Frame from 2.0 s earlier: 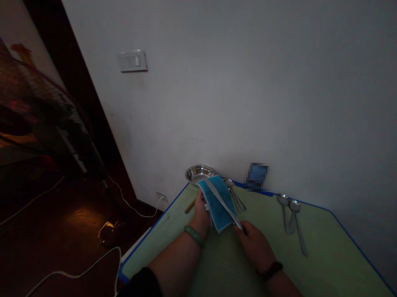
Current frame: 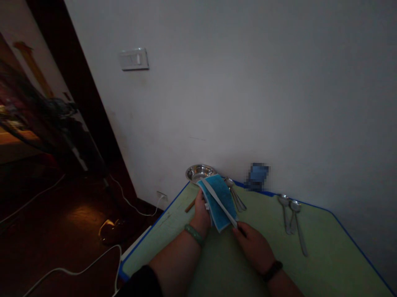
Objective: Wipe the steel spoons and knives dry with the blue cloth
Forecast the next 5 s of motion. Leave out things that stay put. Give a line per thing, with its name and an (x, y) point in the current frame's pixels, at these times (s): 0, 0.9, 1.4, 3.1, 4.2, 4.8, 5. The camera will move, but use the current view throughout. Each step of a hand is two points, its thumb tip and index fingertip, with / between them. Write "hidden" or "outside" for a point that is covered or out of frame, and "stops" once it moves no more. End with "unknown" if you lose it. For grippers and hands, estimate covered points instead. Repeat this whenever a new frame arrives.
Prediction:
steel table knife: (223, 207) (225, 209) (226, 206) (227, 207) (229, 205) (233, 203) (235, 202)
right hand: (236, 228)/(233, 228) (236, 226)/(232, 226) (238, 225)/(234, 232) (238, 225)/(235, 226) (244, 220)/(241, 226) (249, 218)/(246, 225) (251, 217)/(248, 225)

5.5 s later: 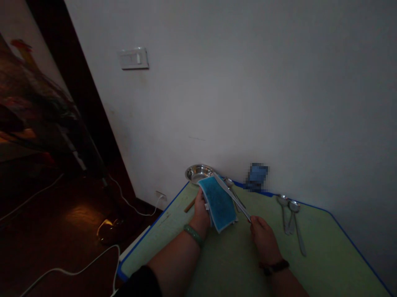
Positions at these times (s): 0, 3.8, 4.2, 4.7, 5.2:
steel table knife: (238, 202) (321, 232) (317, 236) (315, 238) (313, 236)
right hand: (251, 217)/(248, 224) (327, 244)/(327, 245) (319, 247)/(320, 248) (319, 249)/(318, 250) (280, 215)/(278, 217)

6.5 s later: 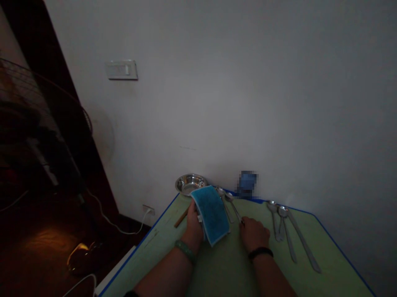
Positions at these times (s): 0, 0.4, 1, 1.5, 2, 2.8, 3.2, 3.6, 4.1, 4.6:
blue cloth: hidden (211, 214) (211, 215) (214, 220) stops
long steel spoon: (236, 210) (238, 212) (244, 208) (227, 218) (226, 224) stops
right hand: (243, 223)/(242, 225) (248, 225)/(248, 228) (256, 218)/(253, 224) (239, 231)/(237, 236) (238, 234)/(234, 238) (237, 235)/(231, 226) (236, 237)/(231, 226) (234, 240)/(228, 228) stops

